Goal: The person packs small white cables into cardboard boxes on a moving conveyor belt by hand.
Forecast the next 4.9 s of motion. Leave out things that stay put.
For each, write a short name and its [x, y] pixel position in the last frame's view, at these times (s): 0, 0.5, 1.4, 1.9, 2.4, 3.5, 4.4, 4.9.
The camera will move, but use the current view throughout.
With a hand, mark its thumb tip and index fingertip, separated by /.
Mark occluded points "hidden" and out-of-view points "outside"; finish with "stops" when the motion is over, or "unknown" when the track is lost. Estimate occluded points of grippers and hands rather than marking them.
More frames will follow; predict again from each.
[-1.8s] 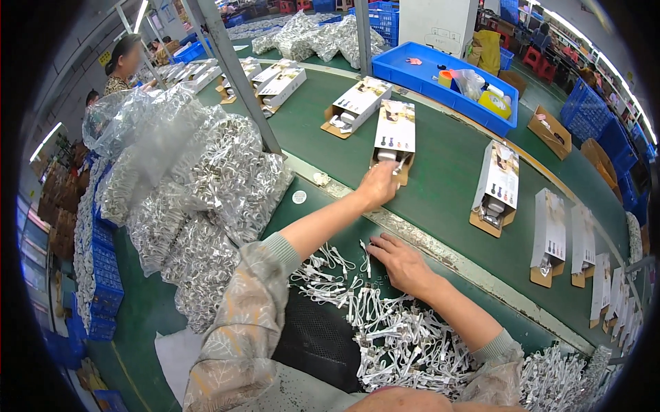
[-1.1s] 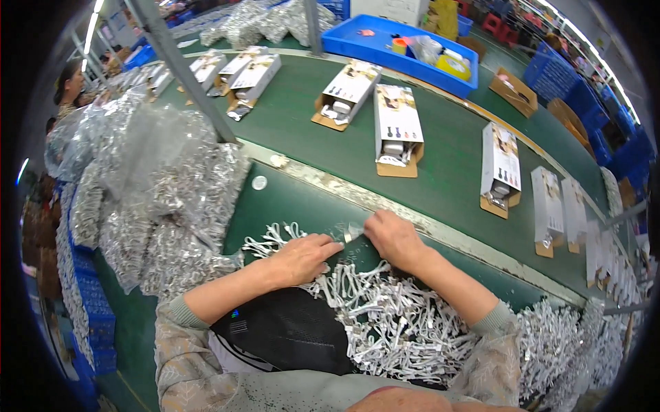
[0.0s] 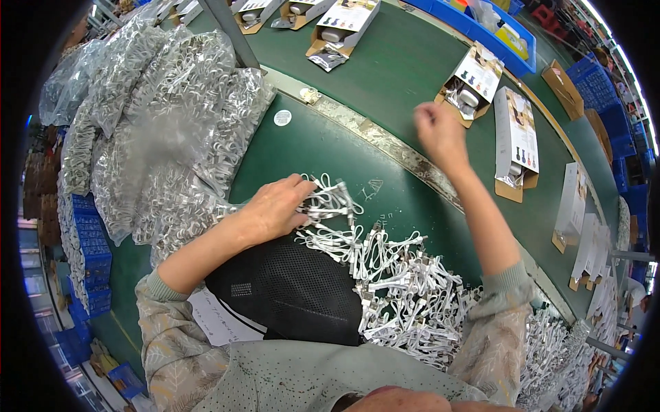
small white cable: hidden [412, 184] [443, 104] [462, 149] [493, 171] hidden hidden hidden
small white cable: [324, 190] [358, 192] [366, 156] [418, 72] hidden hidden hidden hidden
small white cable: hidden hidden hidden hidden hidden [434, 277] [505, 188] hidden
small white cable: hidden hidden hidden hidden hidden [447, 280] [492, 248] [503, 145]
left hand: [303, 220]/[310, 190] [344, 190]/[339, 185] [354, 165]/[349, 164] [411, 75]/[406, 77] [441, 128]/[440, 121] [431, 273]/[430, 268] [502, 191]/[506, 184] [424, 277]/[426, 275]
right hand: [420, 114]/[419, 114] [407, 193]/[415, 181] [447, 117]/[449, 109] [475, 141]/[476, 140] [490, 175]/[498, 175] [456, 287]/[455, 280] [494, 251]/[492, 253] [506, 151]/[504, 152]

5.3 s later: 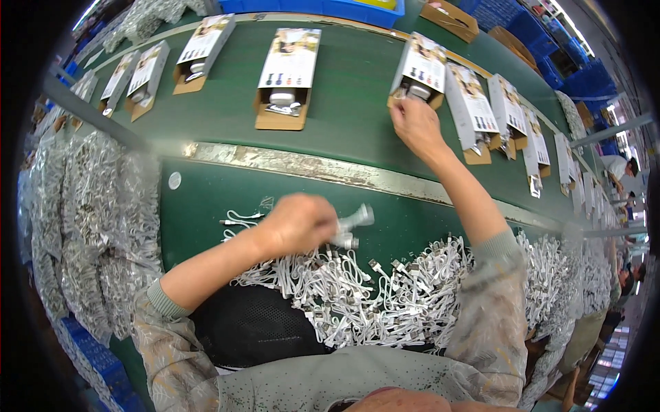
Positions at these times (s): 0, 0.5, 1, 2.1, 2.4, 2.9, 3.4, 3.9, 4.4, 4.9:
small white cable: [353, 218] [335, 105] hidden hidden hidden hidden hidden hidden hidden hidden
small white cable: [343, 240] [318, 200] [301, 186] hidden hidden hidden hidden hidden hidden hidden
small white cable: hidden hidden hidden [353, 154] [326, 133] [341, 106] hidden hidden hidden hidden
small white cable: hidden hidden hidden hidden [297, 214] [285, 196] [277, 181] [286, 99] hidden hidden
small white cable: hidden hidden hidden hidden [302, 207] [288, 191] [300, 174] [301, 177] [298, 185] [263, 179]
left hand: [334, 230]/[324, 228] [337, 109]/[336, 118] [292, 193]/[284, 194] [317, 256]/[321, 248] [273, 217]/[273, 211] [263, 198]/[264, 194] [261, 181]/[262, 172] [271, 104]/[273, 104] [288, 182]/[306, 170] [258, 188]/[258, 176]
right hand: [395, 108]/[399, 110] [351, 213]/[348, 195] [334, 221]/[333, 202] [353, 160]/[345, 167] [321, 154]/[318, 151] [323, 108]/[327, 129] [312, 171]/[318, 175] [305, 197]/[312, 183] [309, 192]/[311, 182] [308, 190]/[310, 186]

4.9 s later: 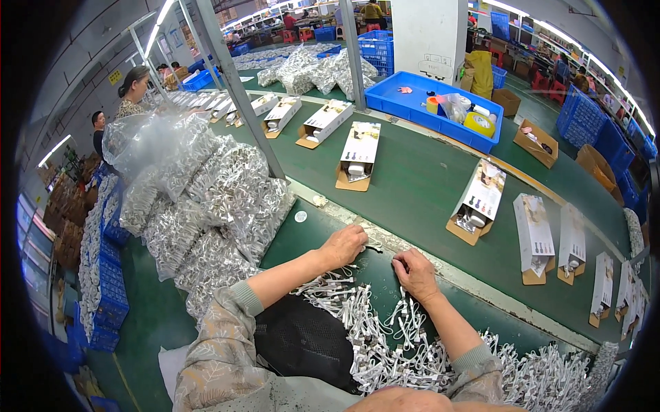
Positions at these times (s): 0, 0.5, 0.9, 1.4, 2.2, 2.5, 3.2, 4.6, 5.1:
small white cable: [366, 245] [365, 189] [400, 197] hidden hidden hidden hidden hidden hidden
small white cable: hidden [403, 293] [390, 305] [399, 285] [425, 199] [427, 180] hidden hidden hidden
small white cable: hidden hidden hidden hidden [385, 273] [381, 238] hidden hidden hidden
small white cable: hidden hidden hidden hidden hidden hidden hidden [421, 231] [426, 183]
left hand: [360, 250]/[364, 242] [361, 197]/[357, 198] [397, 203]/[393, 207] [427, 250]/[429, 240] [371, 279]/[367, 275] [375, 244]/[367, 244] [382, 204]/[381, 190] [373, 258]/[377, 257] [366, 259]/[368, 260]
right hand: [396, 264]/[398, 261] [401, 306]/[416, 296] [398, 316]/[403, 307] [407, 302]/[409, 297] [436, 194]/[438, 193] [429, 182]/[427, 178] [459, 208]/[459, 199] [422, 244]/[417, 242] [422, 186]/[420, 184]

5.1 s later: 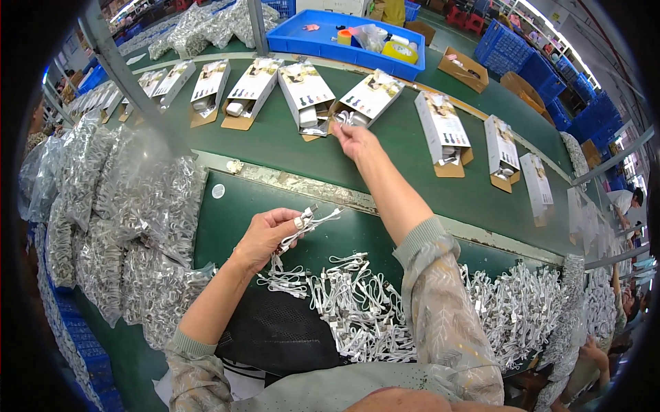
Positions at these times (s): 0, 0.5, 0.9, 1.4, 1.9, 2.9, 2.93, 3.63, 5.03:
small white cable: [323, 218] [335, 204] [382, 130] [408, 141] hidden hidden hidden hidden hidden
small white cable: [304, 219] [323, 203] [322, 195] [330, 196] [380, 153] hidden hidden hidden hidden
small white cable: hidden hidden hidden hidden hidden [339, 250] [340, 245] [342, 143] hidden
small white cable: hidden hidden hidden hidden hidden [297, 247] [297, 247] [288, 199] hidden
left hand: [302, 221]/[304, 220] [325, 200]/[327, 200] [322, 199]/[324, 198] [321, 201]/[324, 193] [326, 232]/[335, 219] [334, 183]/[339, 177] [328, 189]/[334, 184] [280, 206]/[276, 211] [268, 276]/[267, 244]
right hand: [341, 123]/[339, 122] [349, 192]/[347, 203] [388, 135]/[388, 135] [398, 160]/[401, 141] [384, 164]/[379, 171] [359, 250]/[361, 243] [361, 246]/[364, 240] [343, 158]/[339, 161] [358, 199]/[354, 200]

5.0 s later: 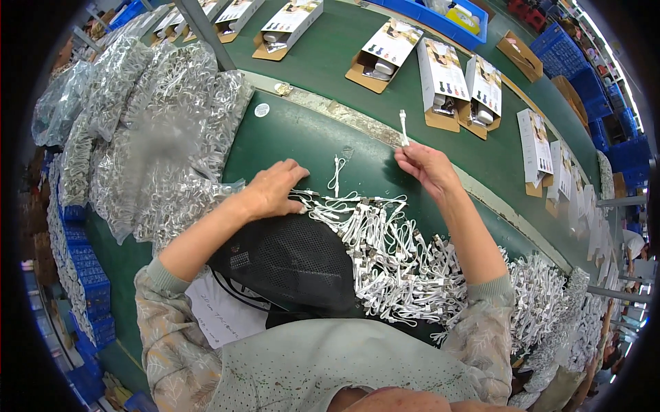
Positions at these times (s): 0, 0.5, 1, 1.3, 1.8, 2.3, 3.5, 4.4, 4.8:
small white cable: [403, 128] [397, 93] hidden hidden hidden hidden hidden hidden hidden
small white cable: hidden [319, 196] [329, 165] [325, 156] [387, 81] hidden hidden hidden hidden
small white cable: hidden hidden [356, 173] [380, 159] [381, 156] [389, 150] [390, 150] hidden hidden
small white cable: hidden hidden hidden [335, 167] [335, 167] [341, 149] hidden hidden hidden
small white cable: hidden hidden hidden hidden [379, 166] [379, 166] [376, 148] hidden hidden
small white cable: hidden hidden hidden hidden hidden hidden hidden [374, 130] [376, 76]
left hand: [298, 207]/[304, 173] [319, 204]/[318, 196] [323, 175]/[326, 167] [318, 163]/[312, 161] [384, 85]/[387, 76] [322, 161]/[319, 153] [354, 155]/[348, 149] [360, 130]/[359, 127] [377, 79]/[371, 69]
right hand: [406, 147]/[401, 148] [394, 103]/[392, 103] [367, 182]/[372, 168] [390, 169]/[398, 166] [389, 167]/[395, 163] [397, 162]/[403, 160] [395, 161]/[402, 158] [393, 163]/[400, 157] [392, 162]/[396, 159]

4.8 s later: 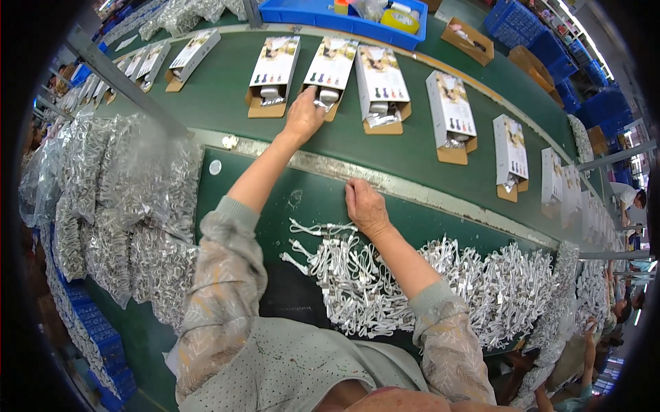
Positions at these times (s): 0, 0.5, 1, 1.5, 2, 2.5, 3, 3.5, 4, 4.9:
small white cable: [303, 228] [302, 191] [331, 105] hidden hidden hidden hidden hidden hidden hidden
small white cable: [337, 228] [337, 228] [337, 228] [343, 221] [273, 90] hidden hidden hidden hidden hidden
bunch of white cables: hidden [349, 271] [349, 271] [349, 271] [349, 271] [351, 273] [298, 222] [297, 210] stops
small white cable: hidden hidden hidden hidden hidden hidden hidden [295, 149] [307, 90] hidden
left hand: [323, 106]/[315, 96] [297, 197]/[290, 197] [325, 112]/[323, 106] [329, 224]/[329, 215] [271, 100]/[264, 101] [351, 301]/[374, 281] [310, 250]/[330, 233] [286, 145]/[285, 145] [307, 91]/[306, 88] [296, 170]/[294, 169]

